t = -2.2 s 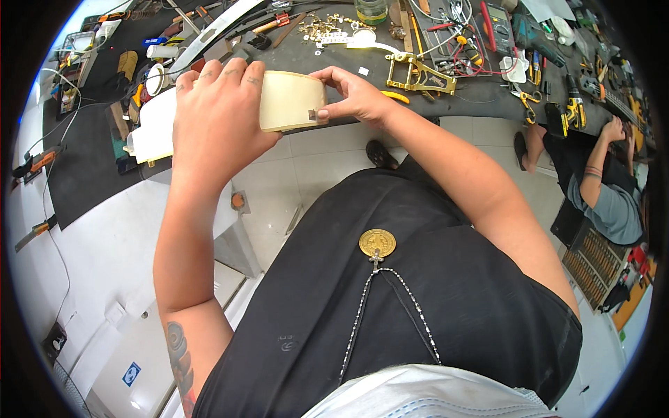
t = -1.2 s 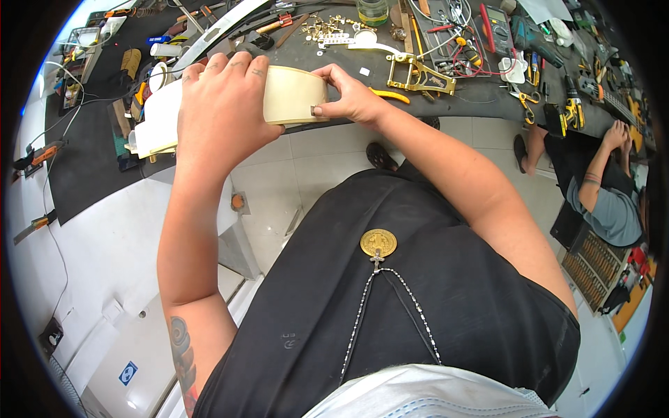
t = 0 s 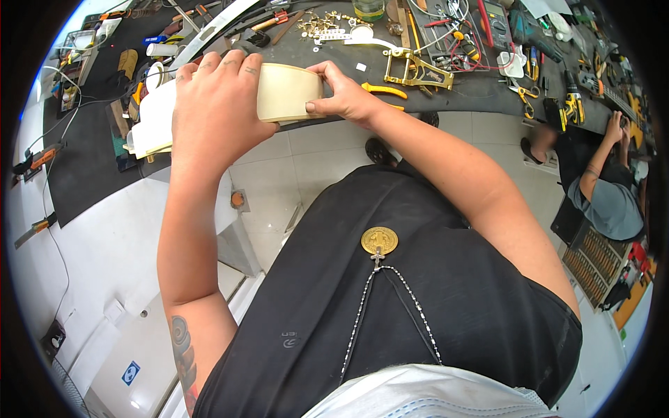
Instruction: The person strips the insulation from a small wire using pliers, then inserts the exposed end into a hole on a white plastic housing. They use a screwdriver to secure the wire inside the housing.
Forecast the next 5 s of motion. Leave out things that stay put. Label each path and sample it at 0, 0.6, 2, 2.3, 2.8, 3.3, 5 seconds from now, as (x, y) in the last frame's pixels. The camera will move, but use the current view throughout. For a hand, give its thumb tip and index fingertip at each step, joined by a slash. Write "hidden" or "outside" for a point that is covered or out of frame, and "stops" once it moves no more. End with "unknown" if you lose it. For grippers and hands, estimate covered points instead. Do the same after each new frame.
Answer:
right hand: (305, 108)/(305, 76) (303, 104)/(305, 75) (312, 107)/(308, 74) (310, 108)/(307, 74) (310, 107)/(308, 75) (310, 107)/(307, 75) (444, 110)/(449, 118)

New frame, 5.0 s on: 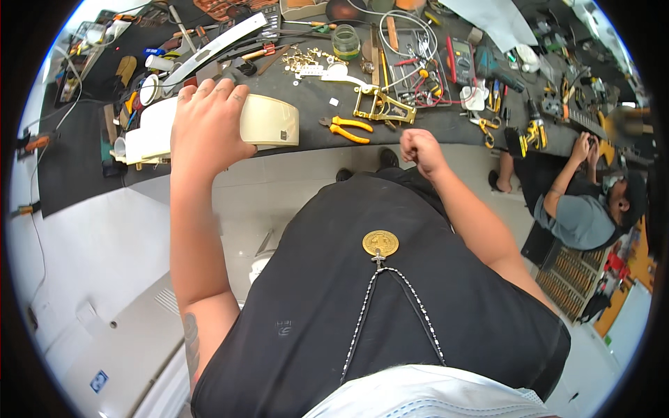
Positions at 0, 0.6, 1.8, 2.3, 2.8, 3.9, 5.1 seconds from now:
left hand: (239, 137)/(243, 94) (236, 141)/(241, 92) (237, 142)/(241, 95) (237, 140)/(239, 96) (247, 124)/(247, 96) (182, 82)/(174, 43) outside
right hand: (405, 141)/(410, 148) (454, 125)/(463, 130) (453, 126)/(460, 133) (395, 120)/(404, 118) (294, 131)/(298, 101) (277, 158)/(280, 88) (290, 92)/(301, 67)

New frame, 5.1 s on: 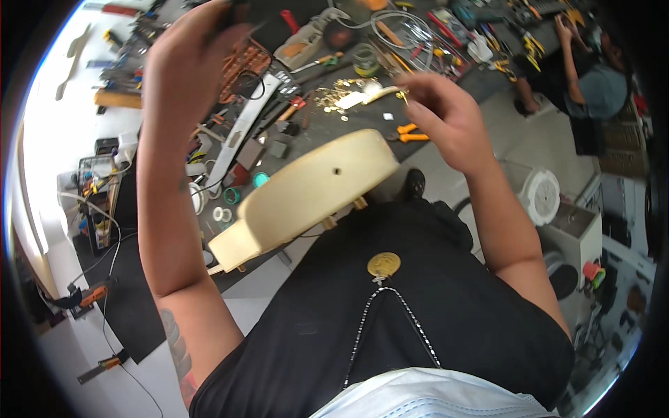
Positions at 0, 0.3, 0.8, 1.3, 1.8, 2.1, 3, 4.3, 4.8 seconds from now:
black and orange soldering iron: (230, 19) (459, 70) (398, 43) (364, 91) (357, 92) (358, 92) (357, 93) stops
left hand: (240, 17)/(234, 9) (434, 64)/(453, 46) outside (373, 66)/(365, 67) (363, 67)/(357, 70) (364, 67)/(358, 70) (361, 68)/(357, 71) (361, 68)/(353, 71) (359, 69)/(351, 68)
right hand: (409, 108)/(397, 85) (449, 78)/(429, 80) (486, 85)/(476, 72) (369, 187)/(363, 131) stops

